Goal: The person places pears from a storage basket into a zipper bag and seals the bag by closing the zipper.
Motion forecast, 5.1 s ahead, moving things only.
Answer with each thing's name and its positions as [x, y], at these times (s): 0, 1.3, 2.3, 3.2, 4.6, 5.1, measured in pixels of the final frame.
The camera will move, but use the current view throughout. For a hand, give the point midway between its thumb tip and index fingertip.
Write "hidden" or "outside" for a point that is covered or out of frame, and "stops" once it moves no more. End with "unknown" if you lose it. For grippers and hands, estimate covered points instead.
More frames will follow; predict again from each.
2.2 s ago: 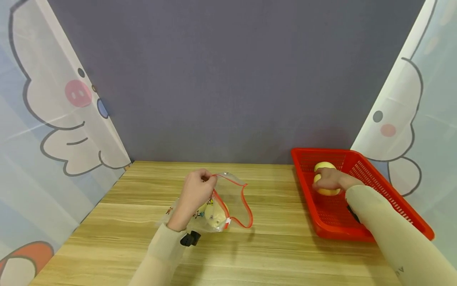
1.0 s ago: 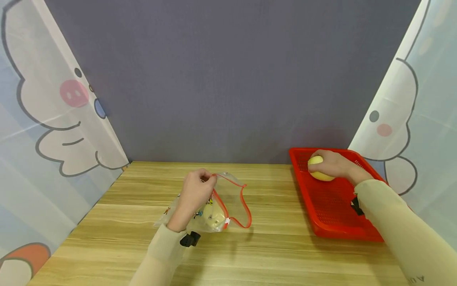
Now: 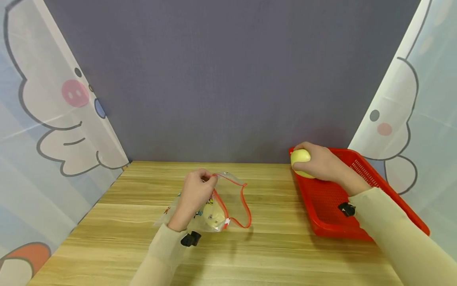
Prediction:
yellow pear: [303, 163] [275, 174] [253, 197] [237, 211] hidden hidden
right hand: [297, 160] [268, 175] [244, 198] [239, 203] [248, 189] [256, 180]

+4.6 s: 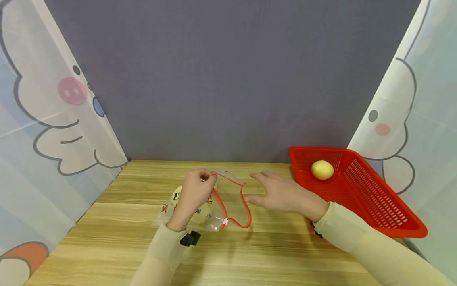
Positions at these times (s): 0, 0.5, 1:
right hand: [248, 188] [257, 180] [267, 170]

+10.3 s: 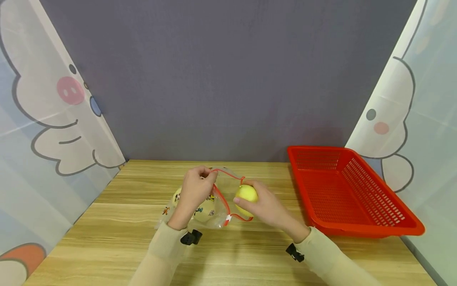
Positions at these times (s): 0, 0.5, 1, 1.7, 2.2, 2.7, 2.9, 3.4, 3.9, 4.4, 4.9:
clear zipper bag with red seal: [211, 201] [212, 201] [211, 202] [210, 202] [210, 202] [207, 200] [206, 199] [206, 198] [216, 194] [218, 190] [227, 188]
yellow pear: [246, 199] [220, 203] [220, 203] [220, 203] hidden hidden hidden hidden hidden hidden hidden
left hand: [215, 177] [216, 178] [216, 178] [215, 177] [206, 180] [219, 224] [223, 233] [211, 215] [202, 196] [197, 177] [194, 165]
right hand: [238, 194] [241, 190] [242, 187] [234, 188] [236, 182] [238, 181] [239, 181] [240, 182] [241, 175] [250, 168] [265, 162]

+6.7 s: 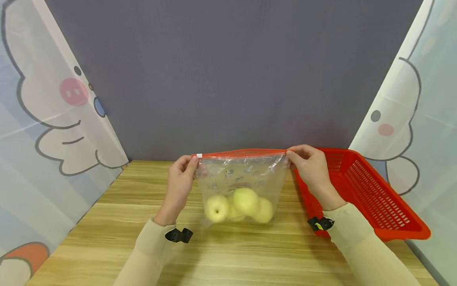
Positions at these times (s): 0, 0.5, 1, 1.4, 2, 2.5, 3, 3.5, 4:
left hand: [196, 161] [196, 160] [202, 159] [205, 159] stops
right hand: [288, 152] [288, 152] [275, 156] [248, 160] [215, 158] [209, 158] [209, 160] stops

